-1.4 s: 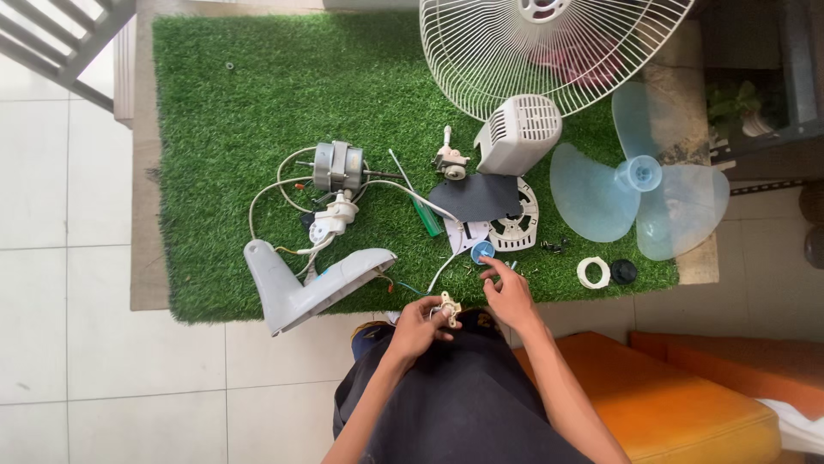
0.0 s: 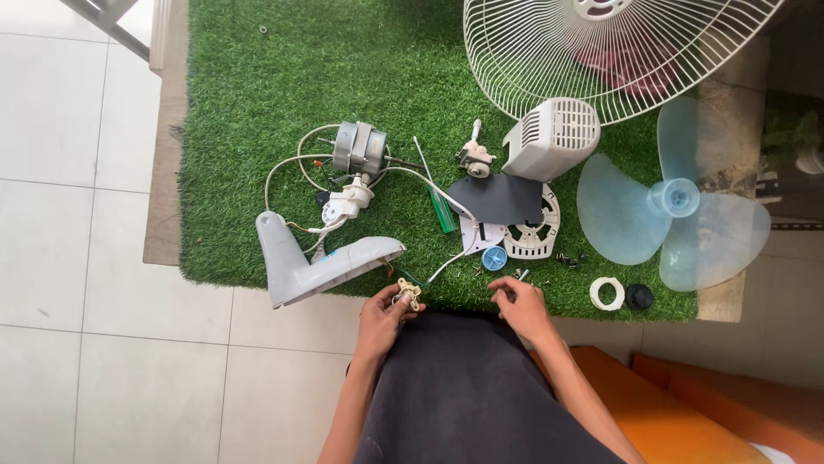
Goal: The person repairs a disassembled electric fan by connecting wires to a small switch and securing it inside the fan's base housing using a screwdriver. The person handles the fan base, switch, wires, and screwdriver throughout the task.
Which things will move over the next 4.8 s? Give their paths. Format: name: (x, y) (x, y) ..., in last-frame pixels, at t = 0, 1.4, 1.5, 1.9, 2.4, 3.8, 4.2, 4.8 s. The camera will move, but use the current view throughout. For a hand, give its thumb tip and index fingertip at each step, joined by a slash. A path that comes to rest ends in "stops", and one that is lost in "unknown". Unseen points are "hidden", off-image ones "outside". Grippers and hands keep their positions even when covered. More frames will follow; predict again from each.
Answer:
small cream rotary switch: (409, 294) (380, 311) (376, 315) (372, 312) (384, 303) (373, 286) stops
left hand: (407, 296)/(409, 287) (376, 314)/(381, 303) (371, 317)/(377, 305) (369, 314)/(374, 303) (380, 305)/(388, 298) (367, 290)/(371, 284) stops
right hand: (498, 292)/(490, 286) (429, 299)/(425, 292) (408, 293)/(410, 278) (391, 274)/(393, 270) (398, 296)/(393, 285) (378, 301)/(384, 279) (373, 296)/(383, 281) (371, 297)/(383, 280)

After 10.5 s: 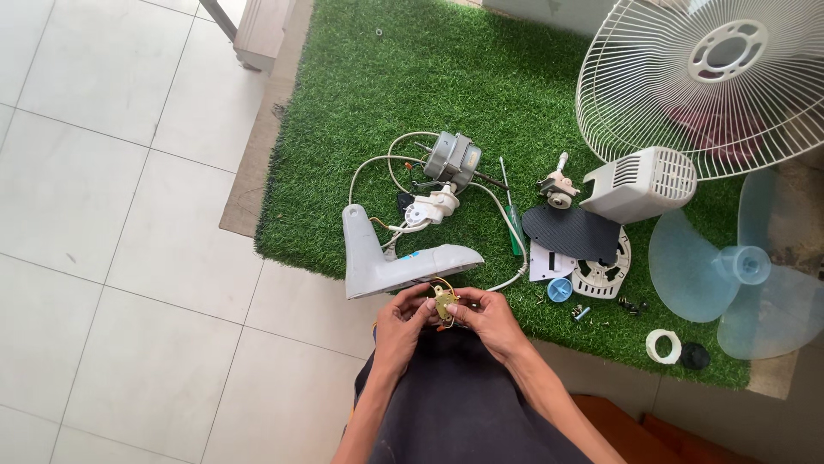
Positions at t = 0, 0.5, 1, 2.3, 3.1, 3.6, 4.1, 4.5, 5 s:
left hand: (432, 302)/(430, 286) (438, 304)/(440, 290) (437, 298)/(440, 286) (438, 291)/(442, 282) (442, 291)/(444, 284) (441, 291)/(446, 283) (446, 296)/(447, 287) stops
right hand: (449, 307)/(443, 293) (449, 307)/(442, 292) (448, 303)/(443, 288) (450, 299)/(443, 284) (451, 301)/(446, 284) (453, 300)/(450, 284) (452, 300)/(450, 287) (456, 303)/(456, 290) (517, 296)/(521, 297)

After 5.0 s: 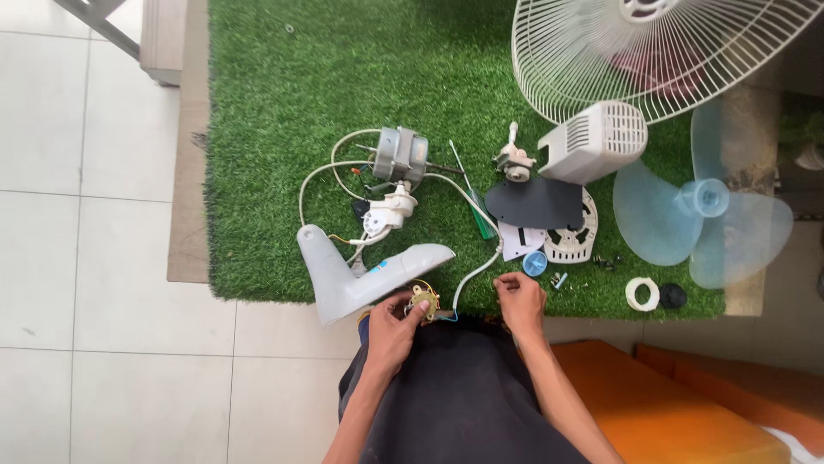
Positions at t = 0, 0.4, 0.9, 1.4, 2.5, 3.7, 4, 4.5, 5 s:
right hand: (496, 278)/(500, 278) (459, 297)/(458, 292) (432, 298)/(427, 286) (423, 295)/(420, 287) stops

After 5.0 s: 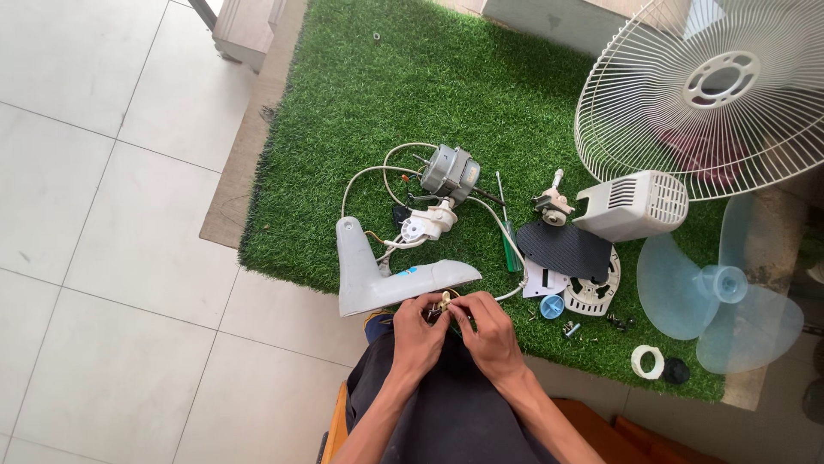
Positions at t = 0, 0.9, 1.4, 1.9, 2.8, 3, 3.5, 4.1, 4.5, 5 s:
green-handled screwdriver: (505, 226) (505, 226) (507, 224) (540, 353) (523, 353) stops
right hand: (453, 309)/(456, 300) (517, 250)/(521, 240) (510, 252)/(523, 247) (572, 389)/(568, 358) (548, 385)/(547, 348) (545, 377)/(547, 347) (553, 363)/(559, 361) (546, 365)/(555, 362) (547, 374)/(561, 365) (548, 366)/(557, 368)

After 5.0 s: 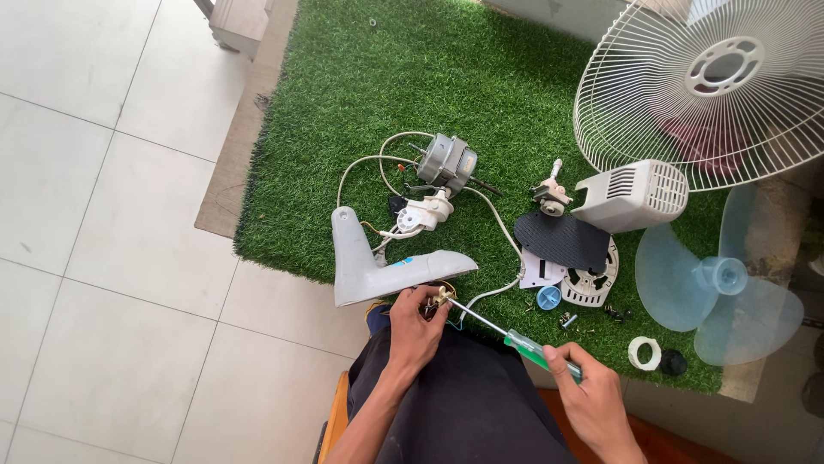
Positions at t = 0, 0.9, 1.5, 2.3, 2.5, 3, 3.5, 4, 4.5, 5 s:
small cream rotary switch: (442, 296) (441, 301) (437, 302) (437, 299) (436, 299) (438, 299) (434, 295) (429, 282) (434, 283) (440, 284)
green-handled screwdriver: (514, 339) (514, 338) (510, 332) (504, 341) (509, 338) (554, 356) (544, 322) (495, 280) (529, 299) (493, 299)
left hand: (448, 303)/(441, 294) (448, 309)/(440, 297) (446, 309)/(437, 300) (444, 307)/(436, 298) (444, 307)/(435, 297) (443, 304)/(434, 296) (435, 296)/(431, 289) (427, 281)/(425, 274) (435, 283)/(433, 279) (442, 287)/(436, 280)
right hand: (544, 356)/(553, 358) (540, 350)/(547, 359) (537, 358)/(542, 343) (521, 365)/(533, 351) (534, 347)/(535, 360) (565, 378)/(556, 368) (514, 338)/(512, 338) (495, 294)/(505, 289) (502, 314)/(500, 308) (452, 313)/(451, 306)

